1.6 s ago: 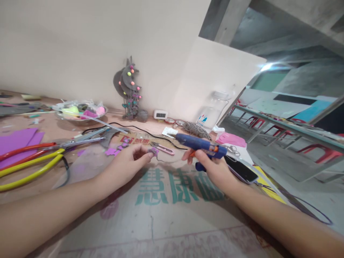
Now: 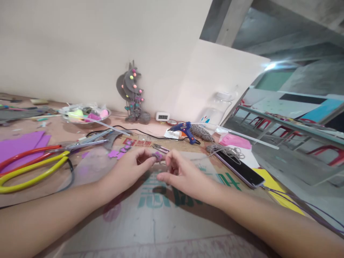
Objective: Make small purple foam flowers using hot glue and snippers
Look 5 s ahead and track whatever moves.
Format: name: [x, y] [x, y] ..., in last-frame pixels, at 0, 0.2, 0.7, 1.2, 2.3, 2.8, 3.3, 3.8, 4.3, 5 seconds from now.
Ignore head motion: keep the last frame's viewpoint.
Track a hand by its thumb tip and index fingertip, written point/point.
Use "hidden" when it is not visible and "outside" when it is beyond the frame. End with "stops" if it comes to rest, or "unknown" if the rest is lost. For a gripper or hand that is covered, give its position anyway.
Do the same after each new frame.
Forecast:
left hand: [156, 158]/[154, 163] [155, 158]/[152, 164] [158, 160]/[153, 167] [157, 162]/[154, 169] [161, 164]/[165, 166] [158, 161]/[162, 168] [157, 161]/[160, 173] [159, 163]/[163, 171] [159, 160]/[162, 164] [158, 159]/[161, 161]
right hand: [158, 176]/[166, 167] [161, 173]/[162, 160] [174, 160]/[168, 160] [164, 156]/[163, 159] [161, 160]/[160, 162] [162, 160]/[162, 157] [162, 159]/[159, 157] [162, 159]/[164, 159] [163, 158]/[162, 159] [170, 152]/[161, 157]

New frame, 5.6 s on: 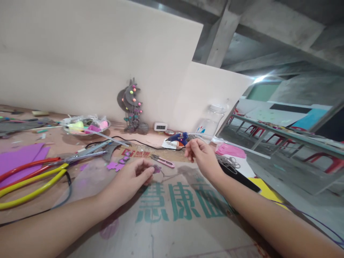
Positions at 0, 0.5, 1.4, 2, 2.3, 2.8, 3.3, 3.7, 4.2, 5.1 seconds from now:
small pink thread snippers: [162, 161] [162, 161] [162, 161] [162, 161] [162, 161] [162, 161] [171, 152] [174, 151] [173, 148] [167, 166]
right hand: [191, 139]/[188, 148] [177, 157]/[175, 159] [174, 161]/[174, 161] [175, 164]/[171, 166] [173, 162]/[174, 167] [169, 164]/[163, 158] [182, 154]/[176, 150] [184, 159]/[184, 151] [178, 153]/[178, 146] [169, 171]/[164, 159]

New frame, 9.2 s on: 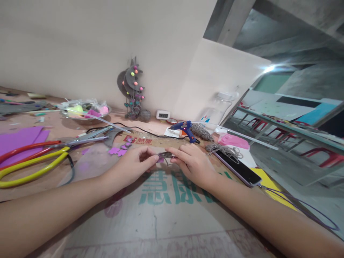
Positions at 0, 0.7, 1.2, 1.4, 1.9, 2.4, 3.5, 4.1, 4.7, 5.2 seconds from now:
small purple foam flower: [160, 159] [160, 157] [160, 157] [162, 157] [163, 159] [164, 160] [163, 159] [163, 160] [164, 158] [165, 167]
small pink thread snippers: [170, 156] [175, 152] [169, 149] [163, 151] [163, 151] [163, 151] [163, 151] [163, 151] [163, 151] [165, 153]
left hand: [158, 157]/[155, 163] [159, 156]/[155, 163] [158, 155]/[156, 161] [160, 157]/[157, 161] [163, 162]/[162, 163] [163, 163]/[162, 164] [146, 144]/[148, 149] [155, 149]/[159, 154] [161, 160]/[162, 163] [161, 169]/[161, 171]
right hand: [173, 159]/[168, 150] [176, 156]/[170, 146] [176, 150]/[172, 138] [171, 155]/[164, 151] [167, 160]/[167, 165] [167, 162]/[167, 166] [166, 159]/[166, 165] [167, 160]/[165, 165] [166, 162]/[165, 162] [168, 160]/[167, 153]

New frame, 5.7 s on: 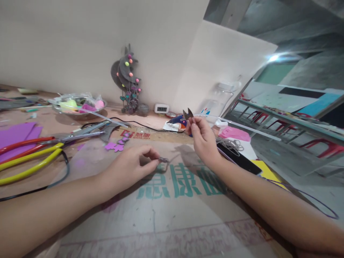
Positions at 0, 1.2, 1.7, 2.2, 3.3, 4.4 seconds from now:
small purple foam flower: [163, 161] [161, 158] [160, 159] [159, 154] [159, 158] [159, 157]
small pink thread snippers: [190, 119] [169, 155] [169, 156] [172, 149] [169, 153] [170, 149]
left hand: [157, 161]/[158, 163] [154, 157]/[159, 159] stops
right hand: [193, 125]/[188, 124] [172, 158]/[163, 152] [171, 159]/[163, 153] [174, 150]/[166, 144] [171, 154]/[164, 149] [172, 152]/[165, 145]

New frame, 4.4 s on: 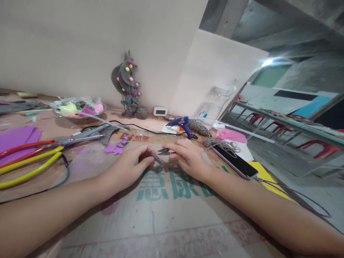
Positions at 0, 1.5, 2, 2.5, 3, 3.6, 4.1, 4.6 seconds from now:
small purple foam flower: [158, 160] [159, 157] [160, 156] [160, 155] [159, 155] [157, 151] [156, 151] [153, 151]
small pink thread snippers: [169, 152] [163, 146] [163, 146] [163, 146] [163, 146] [163, 146] [163, 146] [167, 148]
left hand: [153, 158]/[155, 161] [157, 157]/[156, 162] [156, 157]/[155, 162] [157, 157]/[157, 161] [158, 157]/[158, 162] [155, 151]/[156, 154] [155, 151]/[155, 154] [153, 149]/[151, 154]
right hand: [171, 154]/[163, 147] [163, 156]/[164, 160] [164, 161]/[164, 166] [164, 156]/[162, 157] [168, 152]/[164, 160] [165, 154]/[163, 155] [172, 142]/[172, 151] [174, 143]/[171, 140]

